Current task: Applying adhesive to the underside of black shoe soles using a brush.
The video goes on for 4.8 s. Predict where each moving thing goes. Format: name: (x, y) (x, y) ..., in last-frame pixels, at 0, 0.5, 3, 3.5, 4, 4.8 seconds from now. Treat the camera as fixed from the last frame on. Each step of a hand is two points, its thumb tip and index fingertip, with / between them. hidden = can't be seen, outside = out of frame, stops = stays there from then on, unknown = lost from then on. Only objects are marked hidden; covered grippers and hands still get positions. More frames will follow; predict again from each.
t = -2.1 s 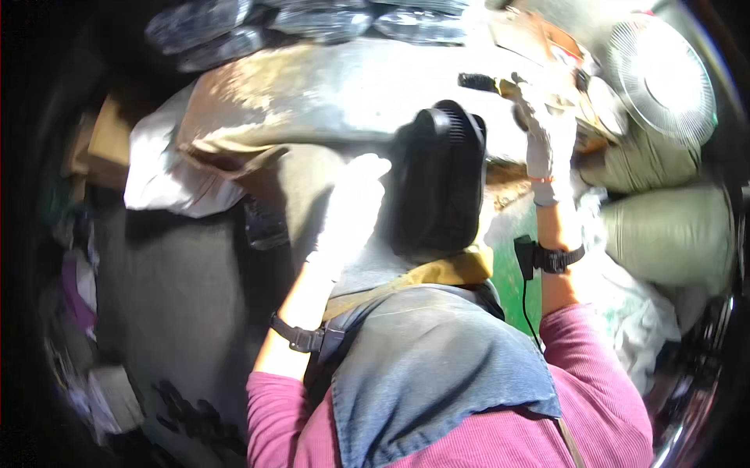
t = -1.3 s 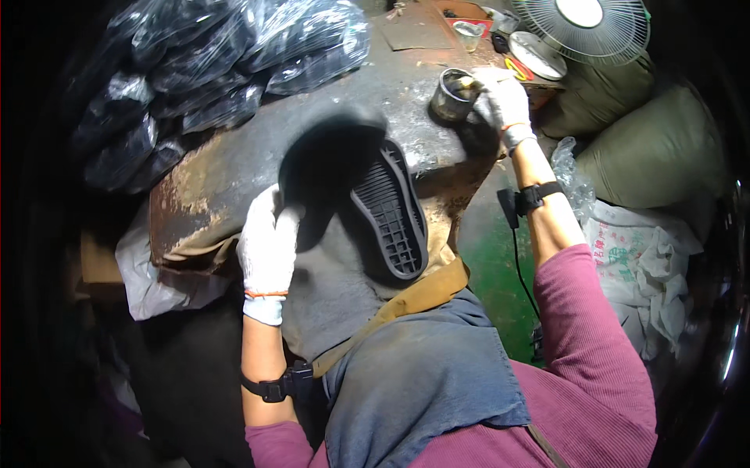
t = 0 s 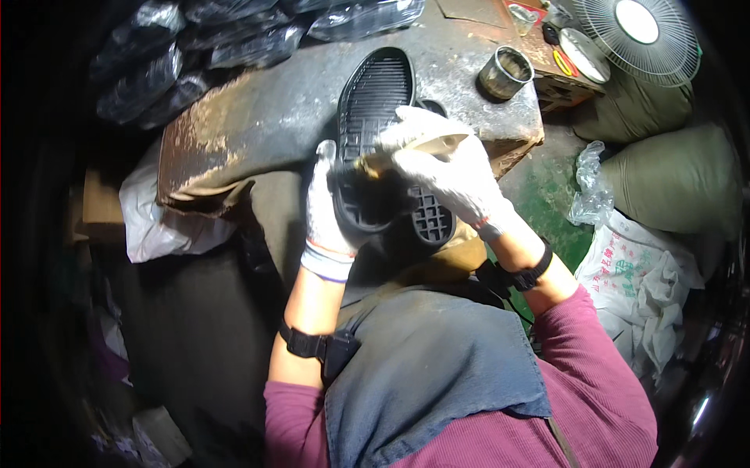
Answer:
glue brush with wooden handle: (404, 154) (460, 131) (355, 197) (368, 95) (381, 96) (482, 71)
black shoe sole: (373, 138) (388, 138) (322, 140) (283, 241) hidden hidden
black shoe sole: (431, 201) (431, 201) (431, 201) (431, 201) (431, 201) (368, 182)
left hand: (325, 148)/(374, 135) (331, 153)/(359, 145) (284, 162)/(308, 151) (272, 250)/(296, 235) (220, 278)/(201, 281) (376, 201)/(348, 186)
right hand: (400, 164)/(389, 150) (456, 136)/(448, 119) (342, 216)/(341, 199) (381, 92)/(375, 78) (489, 182)/(472, 165) (473, 79)/(475, 74)

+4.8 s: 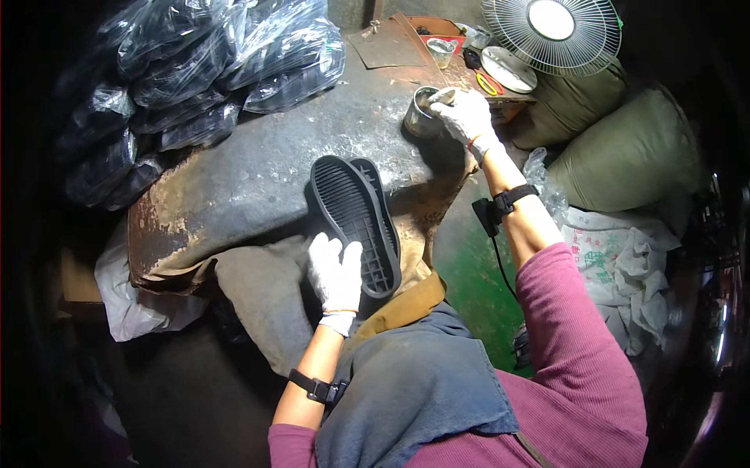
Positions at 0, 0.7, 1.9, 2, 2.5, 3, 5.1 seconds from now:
glue brush with wooden handle: (443, 97) (475, 88) (365, 245) (356, 207) (343, 151) (343, 161) (305, 149)
black shoe sole: (354, 225) (154, 242) (254, 262) (253, 280) (298, 266) (275, 278) (188, 458)
left hand: (359, 248)/(327, 236) (235, 217)/(294, 184) (264, 220)/(305, 210) (264, 228)/(302, 223) (280, 253)/(324, 250) (278, 251)/(332, 237) (204, 462)/(201, 434)
right hand: (436, 106)/(437, 102) (471, 105)/(474, 87) (354, 262)/(346, 244) (353, 220)/(348, 205) (348, 156)/(344, 151) (333, 172)/(331, 160) (316, 143)/(304, 129)

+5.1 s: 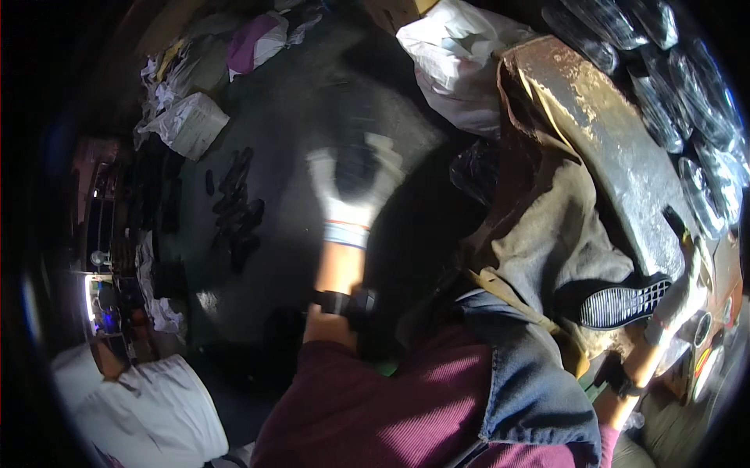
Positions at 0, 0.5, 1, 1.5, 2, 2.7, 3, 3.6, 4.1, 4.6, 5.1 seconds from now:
glue brush with wooden handle: (688, 240) (691, 249) (705, 305) (700, 313) (705, 334) (667, 246) (623, 269) (678, 274) (673, 233) (637, 235) (625, 235)
black shoe sole: (627, 302) (627, 302) (618, 268) (625, 241) (651, 225) (639, 253) (636, 224) (639, 249) (636, 252) (627, 234) (627, 233)
left hand: (315, 161)/(359, 153) (598, 198)/(605, 196) (618, 286)/(623, 289) (617, 195)/(627, 196) (624, 192)/(640, 223) (615, 212)/(630, 253) (608, 190)/(627, 220) (615, 213)/(616, 233) (611, 206)/(624, 251) (596, 201)/(619, 231) (596, 196)/(621, 221)
right hand: (696, 253)/(699, 235) (657, 336)/(677, 306) (702, 304)/(706, 303) (699, 316)/(704, 311) (700, 336)/(704, 331) (665, 248)/(668, 239) (620, 271)/(627, 259) (673, 270)/(678, 267) (673, 237)/(676, 233) (640, 234)/(645, 222) (619, 242)/(625, 228)

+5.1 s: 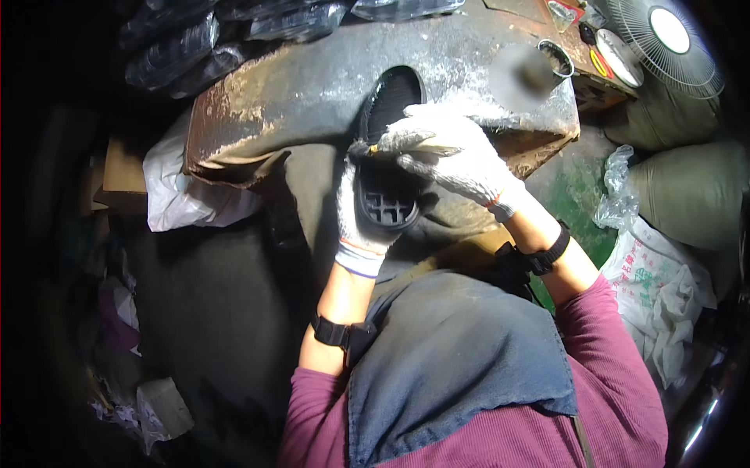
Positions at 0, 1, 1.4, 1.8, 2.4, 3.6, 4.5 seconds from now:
glue brush with wooden handle: (398, 149) (457, 83) (462, 58) (544, 42) (544, 56) hidden (545, 55)
black shoe sole: (389, 152) (320, 242) (179, 413) hidden hidden hidden hidden
clear plastic bag: hidden hidden hidden hidden hidden outside (383, 126)
stack of black shoe soles: hidden hidden hidden hidden hidden outside (383, 129)
left hand: (345, 156)/(391, 135) (337, 195)/(367, 191) (203, 402)/(191, 365) (253, 176)/(256, 160) (152, 2)/outside unknown
right hand: (402, 161)/(388, 147) (459, 79)/(452, 72) (463, 71)/(454, 51) (540, 46)/(541, 35) (563, 49)/(557, 45) unknown

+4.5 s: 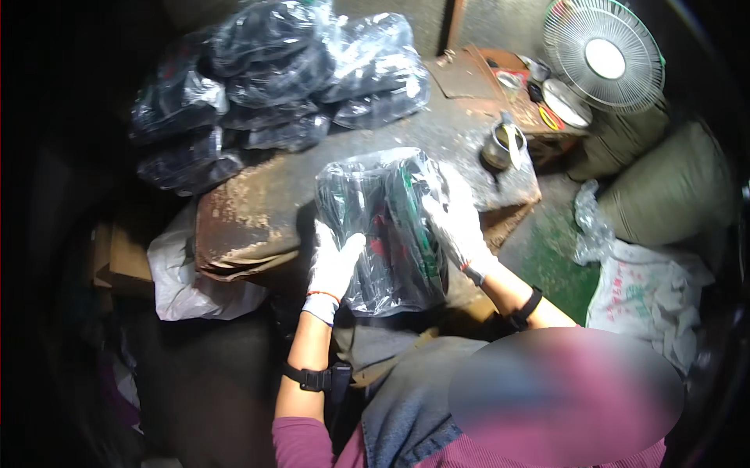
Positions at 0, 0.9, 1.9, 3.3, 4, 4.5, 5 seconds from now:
clear plastic bag: (381, 232) (408, 282) (385, 289) (363, 213) (385, 227) (384, 222) (381, 228)
stack of black shoe soles: (381, 234) (404, 285) (387, 289) (364, 218) (389, 239) (383, 236) (386, 255)
left hand: (360, 239)/(317, 218) (382, 219)/(386, 209) (351, 341)/(357, 312) (238, 258)/(250, 245) (382, 288)/(386, 248) (416, 279)/(406, 223) (409, 301)/(414, 267)
right hand: (425, 206)/(437, 171) (408, 227)/(399, 190) (416, 241)/(404, 216) (450, 226)/(439, 219) (458, 241)/(444, 239) (441, 235)/(432, 219) (449, 226)/(434, 229)

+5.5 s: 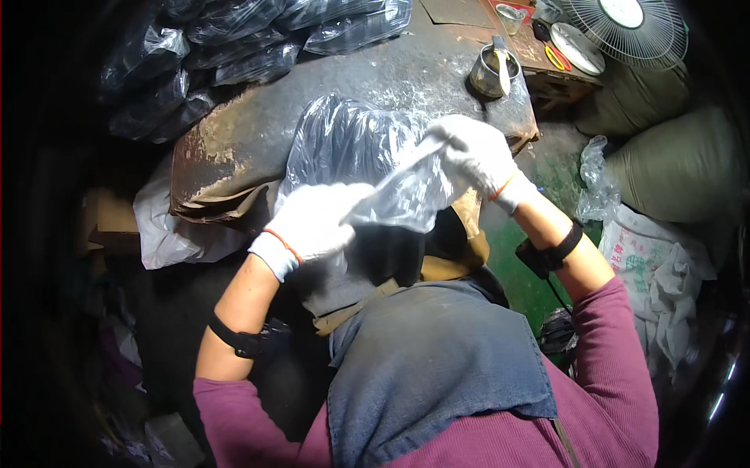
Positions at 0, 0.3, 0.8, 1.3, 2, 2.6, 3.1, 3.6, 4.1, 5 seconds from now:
glue brush with wooden handle: (502, 66) (502, 66) (502, 66) (502, 66) (502, 66) (503, 63) (522, 43) (502, 60) (548, 54) (400, 125)
clear plastic bag: (366, 161) (355, 130) (287, 54) (523, 43) (613, 108) (570, 118) stops
black shoe sole: hidden hidden hidden hidden (418, 210) (480, 169) (344, 140) (377, 217) (332, 114) (372, 138)
left hand: (351, 223)/(368, 195) (299, 101)/(303, 93) (224, 12)/(236, 9) (341, 19)/outside (415, 187)/(409, 186) (462, 154)/(473, 144) (318, 147)/(314, 139) (331, 275)/(414, 257) (288, 131)/(356, 106) (325, 147)/(384, 138)
right hand: (442, 147)/(433, 133) (407, 115)/(400, 107) (318, 27)/(296, 22) (562, 67)/(537, 42) (566, 124)/(563, 123) (499, 59)/(500, 52) (517, 41)/(516, 38) (505, 62)/(505, 56) (540, 70)/(537, 60) (397, 143)/(395, 123)

